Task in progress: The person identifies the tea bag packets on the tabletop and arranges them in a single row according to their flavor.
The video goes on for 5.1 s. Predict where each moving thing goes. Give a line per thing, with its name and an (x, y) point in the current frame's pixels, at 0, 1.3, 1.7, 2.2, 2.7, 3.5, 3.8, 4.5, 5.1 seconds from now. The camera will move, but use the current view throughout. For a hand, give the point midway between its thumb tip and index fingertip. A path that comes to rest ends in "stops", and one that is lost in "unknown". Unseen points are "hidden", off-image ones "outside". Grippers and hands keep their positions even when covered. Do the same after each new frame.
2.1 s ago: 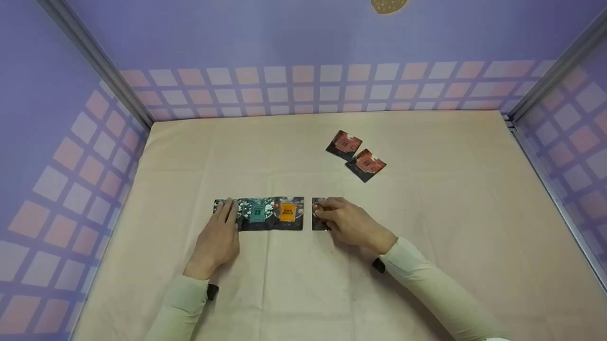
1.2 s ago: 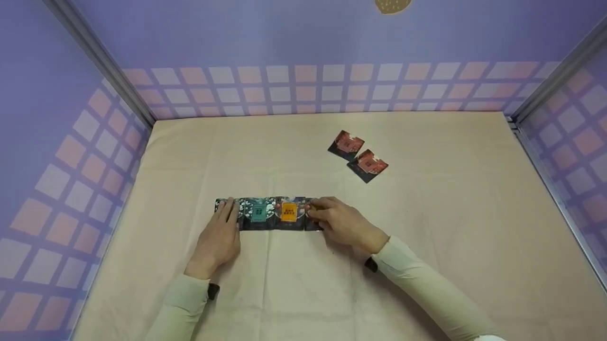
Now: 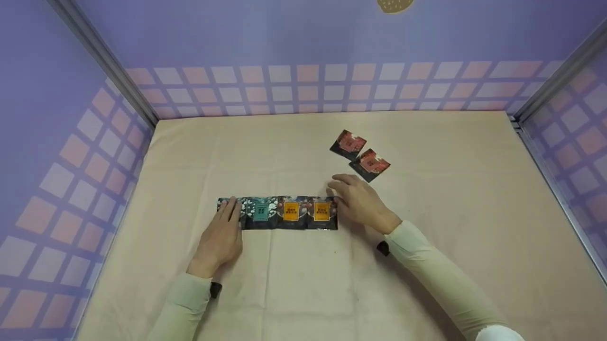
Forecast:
red tea bag packet: (370, 165) (368, 165) (368, 165) (368, 167) (366, 174) (362, 192) (362, 198) (356, 210) (352, 213)
right hand: (328, 186) (360, 162) (359, 162) (360, 164) (359, 173) (355, 192) (355, 198) (349, 213) (346, 215)

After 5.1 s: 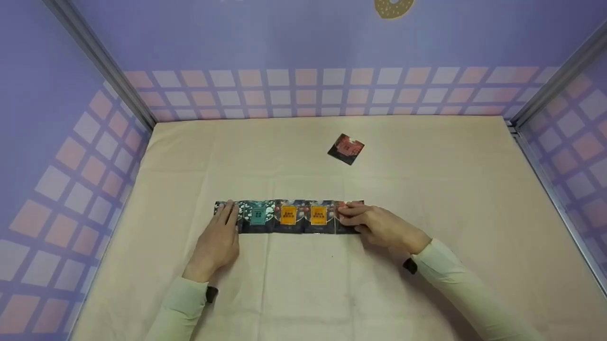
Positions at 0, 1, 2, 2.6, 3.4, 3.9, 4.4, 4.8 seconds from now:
red tea bag packet: (346, 149) (346, 149) (345, 149) (345, 149) (349, 152) (353, 157) (360, 166) (366, 174)
right hand: (344, 219) (341, 197) (339, 151) (337, 147) (341, 152) (345, 158) (351, 167) (358, 173)

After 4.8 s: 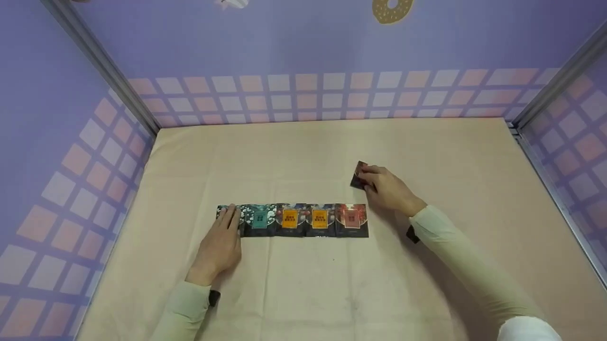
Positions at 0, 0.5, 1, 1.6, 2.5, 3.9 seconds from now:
red tea bag packet: (366, 177) (374, 186) (380, 196) (387, 199) (391, 213) (382, 219)
right hand: (358, 177) (366, 186) (373, 195) (380, 199) (383, 214) (374, 219)

